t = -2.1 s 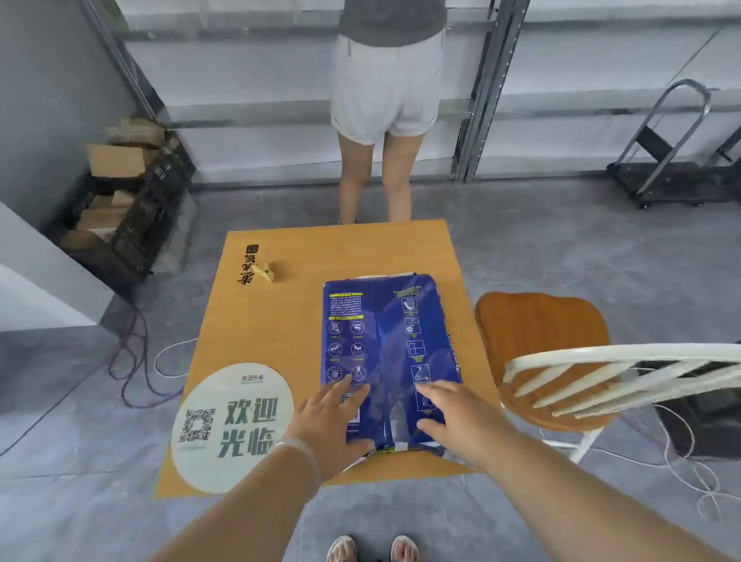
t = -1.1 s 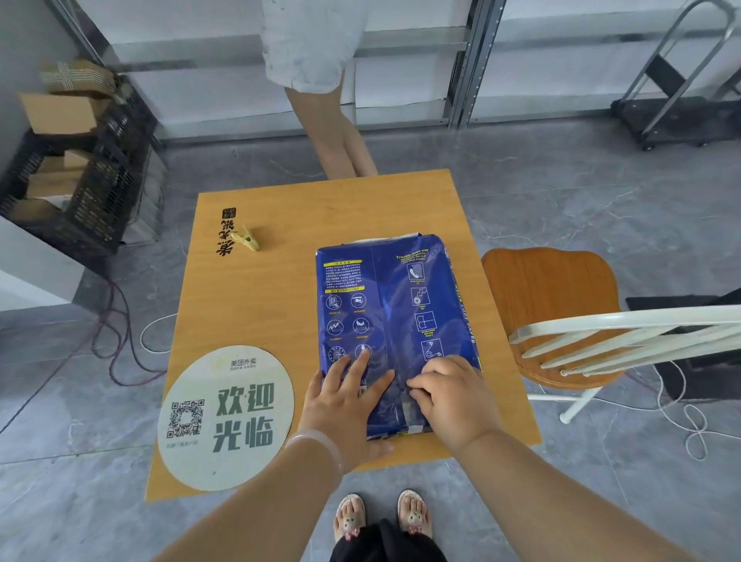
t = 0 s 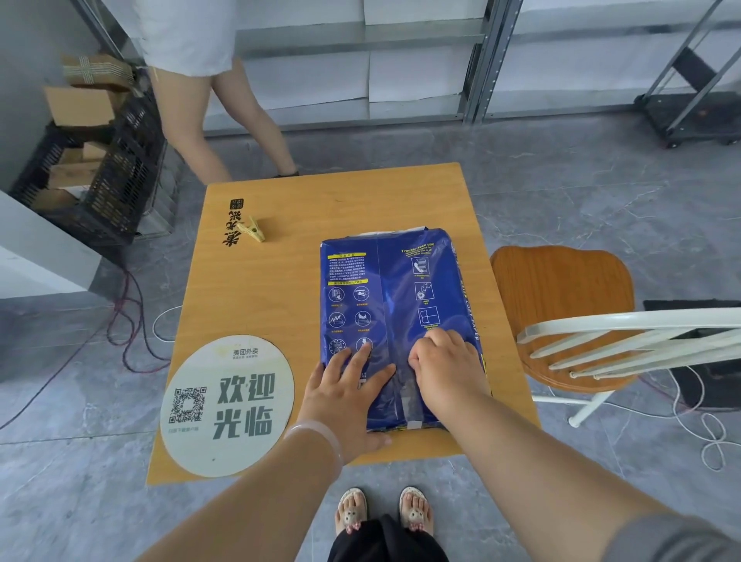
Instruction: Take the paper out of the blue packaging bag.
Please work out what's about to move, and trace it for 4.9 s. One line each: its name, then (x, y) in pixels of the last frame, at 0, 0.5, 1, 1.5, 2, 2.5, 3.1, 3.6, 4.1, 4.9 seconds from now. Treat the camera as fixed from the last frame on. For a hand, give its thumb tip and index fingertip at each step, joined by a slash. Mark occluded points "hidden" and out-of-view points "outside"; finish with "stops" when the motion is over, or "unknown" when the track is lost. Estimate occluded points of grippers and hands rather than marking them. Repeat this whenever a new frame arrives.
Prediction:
blue paper packaging bag: (397, 324) (398, 324) (399, 324) (399, 328) (403, 333) (402, 332) (398, 333) (402, 321) (404, 320) (405, 311)
left hand: (394, 432)/(393, 356) (395, 430)/(393, 355) (394, 431)/(393, 355) (393, 432)/(393, 355) (393, 441)/(392, 356) (390, 426)/(392, 356) (393, 416)/(390, 357) (344, 374)/(339, 314) (329, 413)/(334, 405) (341, 401)/(342, 350)
right hand: (415, 362)/(411, 352) (422, 384)/(416, 381) (403, 372)/(404, 360) (416, 413)/(419, 423) (438, 506)/(434, 508) (430, 447)/(411, 421) (420, 437)/(421, 379) (476, 360)/(483, 311) (499, 385)/(457, 347) (467, 389)/(471, 353)

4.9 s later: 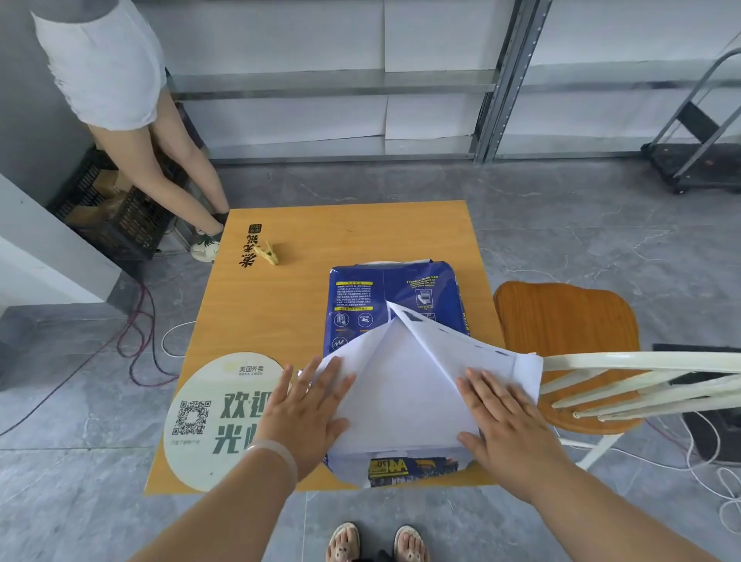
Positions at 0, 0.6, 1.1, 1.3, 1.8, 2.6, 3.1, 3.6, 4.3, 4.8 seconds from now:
blue paper packaging bag: (408, 338) (409, 341) (408, 334) (405, 334) (405, 336) (403, 330) (403, 325) (401, 316) stops
left hand: (340, 423)/(344, 372) (352, 447)/(360, 416) (327, 439)/(341, 423) (307, 451)/(313, 467) (318, 454)/(319, 454) (324, 441)/(313, 442) (317, 447)/(315, 446) (331, 442)/(321, 454) (333, 452)/(325, 446) (338, 443)/(334, 444)
right hand: (463, 419)/(470, 384) (461, 446)/(444, 417) (476, 442)/(471, 409) (490, 444)/(473, 432) (489, 445)/(472, 440) (477, 443)/(481, 439) (475, 433)/(479, 442) (473, 433)/(478, 436) (478, 448)/(477, 440) (474, 443)/(471, 445)

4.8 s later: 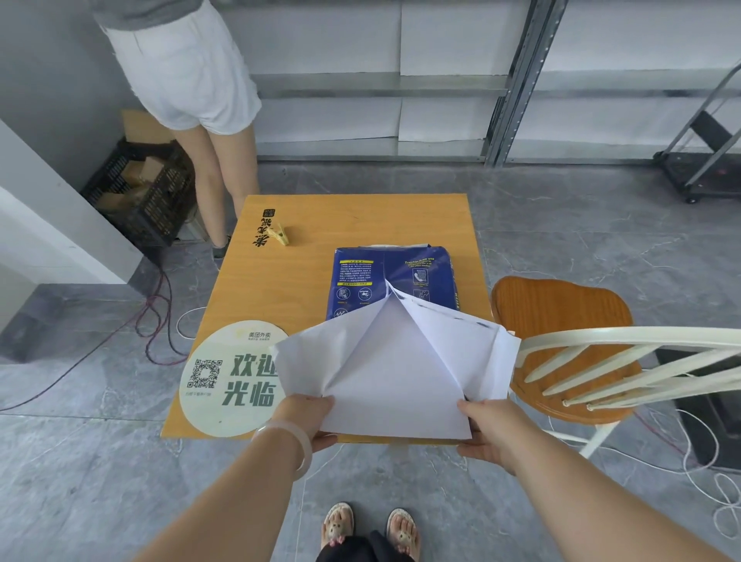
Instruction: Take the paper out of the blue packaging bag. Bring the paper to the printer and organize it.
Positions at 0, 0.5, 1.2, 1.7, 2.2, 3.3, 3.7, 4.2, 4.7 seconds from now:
stack of white paper: (395, 369) (395, 382) (397, 409) (406, 448) outside hidden hidden hidden hidden
left hand: (333, 398)/(330, 401) (332, 429)/(333, 431) (330, 463)/(336, 459) (330, 538)/(335, 518) outside unknown
right hand: (456, 405)/(454, 409) (461, 434)/(454, 433) (468, 475)/(460, 455) (502, 537)/(488, 503) outside unknown

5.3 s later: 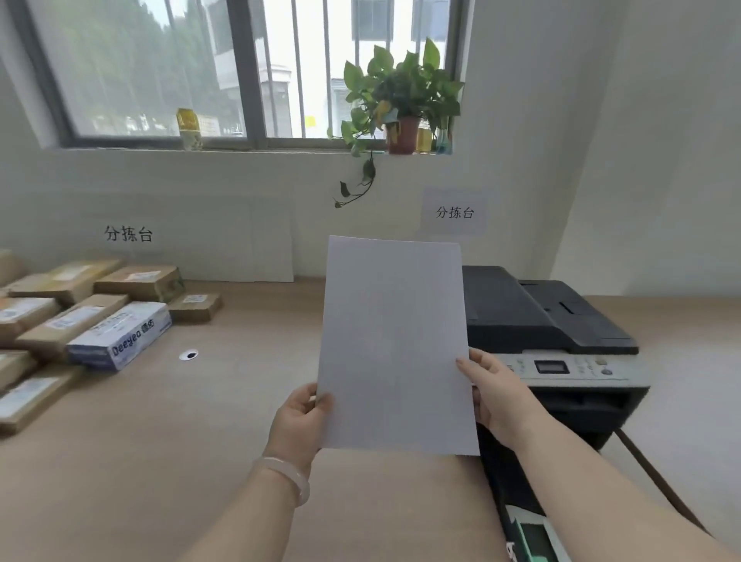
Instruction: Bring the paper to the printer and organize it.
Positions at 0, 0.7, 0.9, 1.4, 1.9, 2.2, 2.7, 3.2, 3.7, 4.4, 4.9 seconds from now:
stack of white paper: (397, 343) (384, 419) (392, 413) (392, 420) (361, 376) (362, 352) (397, 395) (397, 405) (395, 428) (352, 352) (382, 360)
left hand: (331, 399)/(336, 385) (353, 433)/(355, 427) (359, 424)/(365, 422) (364, 439)/(366, 433) (344, 398)/(348, 397) (356, 376)/(360, 374) (310, 380)/(313, 380) (345, 411)/(348, 421) (352, 441)/(351, 445) (310, 383)/(312, 380) (348, 396)/(353, 392)
right hand: (457, 358)/(450, 349) (432, 429)/(425, 419) (431, 435)/(426, 423) (418, 452)/(412, 447) (428, 411)/(425, 406) (414, 374)/(412, 369) (453, 391)/(449, 383) (440, 413)/(439, 409) (438, 454)/(437, 450) (421, 348)/(424, 335) (401, 371)/(397, 364)

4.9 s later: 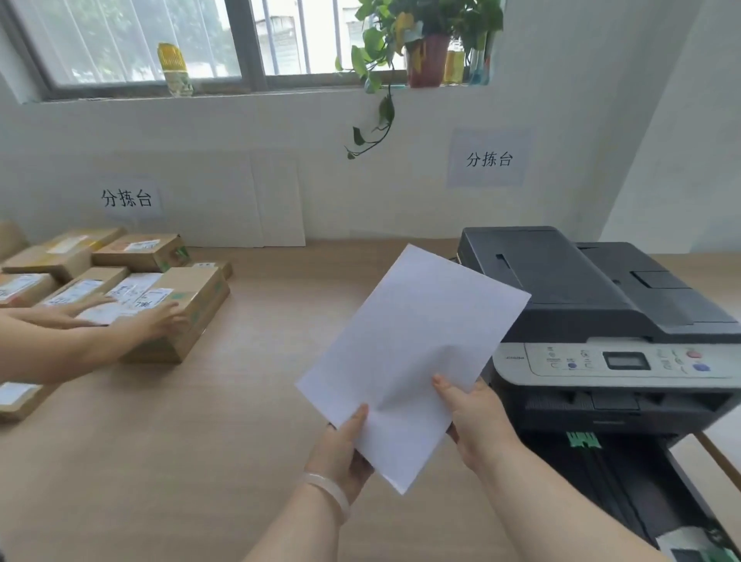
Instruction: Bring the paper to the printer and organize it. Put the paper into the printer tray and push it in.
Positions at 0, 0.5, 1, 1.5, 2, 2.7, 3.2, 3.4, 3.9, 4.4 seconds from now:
stack of white paper: (410, 359) (425, 434) (429, 387) (423, 461) (427, 434) (438, 383) (546, 389) (608, 433) outside outside
left hand: (367, 405)/(373, 397) (370, 404)/(381, 416) (384, 411)/(388, 406) (388, 443)/(390, 437) (394, 453)/(394, 455) (398, 401)/(403, 404) (492, 379)/(496, 378) (552, 416)/(550, 409) outside (618, 543)/(614, 545)
right hand: (435, 376)/(429, 368) (464, 416)/(454, 402) (466, 420)/(461, 405) (462, 450)/(454, 437) (458, 460)/(451, 451) (480, 398)/(475, 395) (611, 395)/(599, 388) (681, 440)/(667, 430) outside outside

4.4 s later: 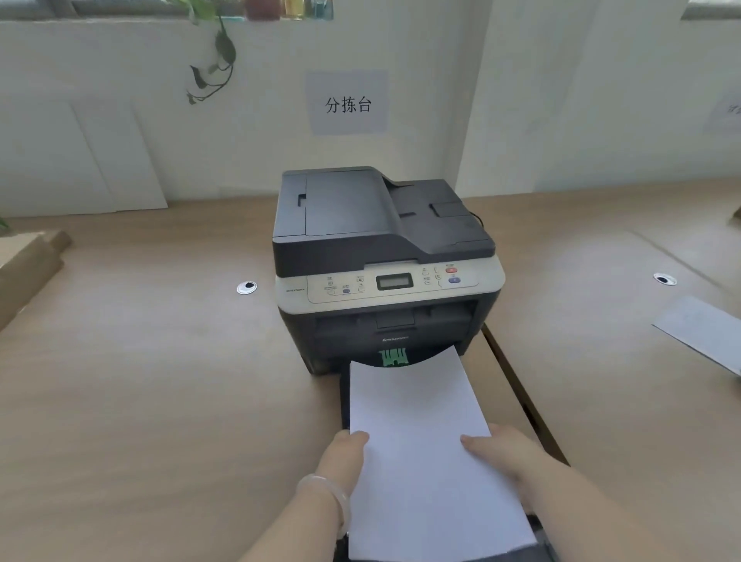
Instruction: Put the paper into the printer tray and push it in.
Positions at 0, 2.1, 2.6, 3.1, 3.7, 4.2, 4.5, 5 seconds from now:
stack of white paper: (424, 452) (415, 421) stops
black printer paper tray with green guides: (440, 554) (440, 554) (440, 554) (440, 554) (440, 554) (440, 554) (440, 554) (423, 446)

